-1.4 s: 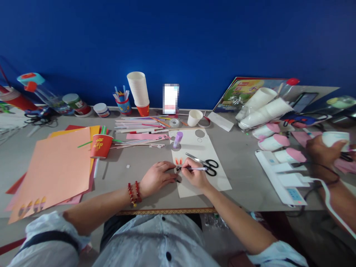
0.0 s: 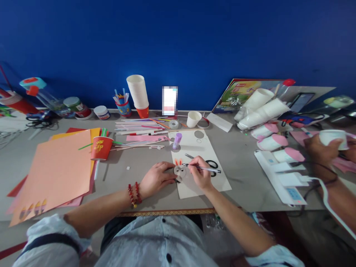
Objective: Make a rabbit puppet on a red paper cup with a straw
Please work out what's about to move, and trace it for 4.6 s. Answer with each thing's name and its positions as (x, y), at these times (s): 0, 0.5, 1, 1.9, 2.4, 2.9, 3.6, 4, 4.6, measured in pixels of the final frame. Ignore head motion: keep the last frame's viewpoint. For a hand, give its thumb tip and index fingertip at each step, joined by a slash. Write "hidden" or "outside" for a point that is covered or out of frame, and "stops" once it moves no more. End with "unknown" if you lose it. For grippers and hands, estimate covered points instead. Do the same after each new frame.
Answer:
black marker pen with white barrel: (202, 168) (205, 169) (202, 189) (193, 209) (193, 204) (193, 205) (183, 189) (174, 192) (176, 188)
black pen cap: (178, 181) (176, 176) (174, 176) (169, 201) (168, 200) (169, 203) (158, 187) (152, 190) (154, 192)
left hand: (175, 181)/(179, 177) (173, 176)/(177, 173) (171, 176)/(176, 172) (169, 205)/(166, 195) (166, 199)/(164, 196) (167, 201)/(165, 198) (159, 191)/(167, 170) (147, 185)/(168, 172) (159, 200)/(175, 183)
right hand: (190, 164)/(191, 167) (192, 162)/(194, 162) (189, 181)/(187, 182) (180, 193)/(180, 212) (180, 188)/(170, 201) (179, 188)/(173, 205) (177, 176)/(175, 196) (167, 180)/(164, 197) (167, 180)/(161, 194)

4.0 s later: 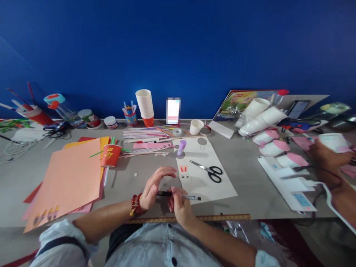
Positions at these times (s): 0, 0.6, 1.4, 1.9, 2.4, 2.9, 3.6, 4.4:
black marker pen with white barrel: (182, 196) (184, 191) (220, 149) (213, 139) stops
black pen cap: (162, 194) (165, 195) (217, 139) (220, 138) stops
left hand: (157, 189)/(175, 177) (169, 204)/(183, 188) (174, 180)/(180, 181) (176, 179)/(180, 179) (179, 186)/(179, 176) (186, 187)/(180, 174) stops
right hand: (174, 186)/(171, 203) (175, 186)/(168, 200) (218, 146)/(215, 140) (217, 145)/(217, 141) (220, 145)/(217, 144) (198, 173)/(194, 172) (196, 176)/(191, 175) (195, 175)/(192, 177)

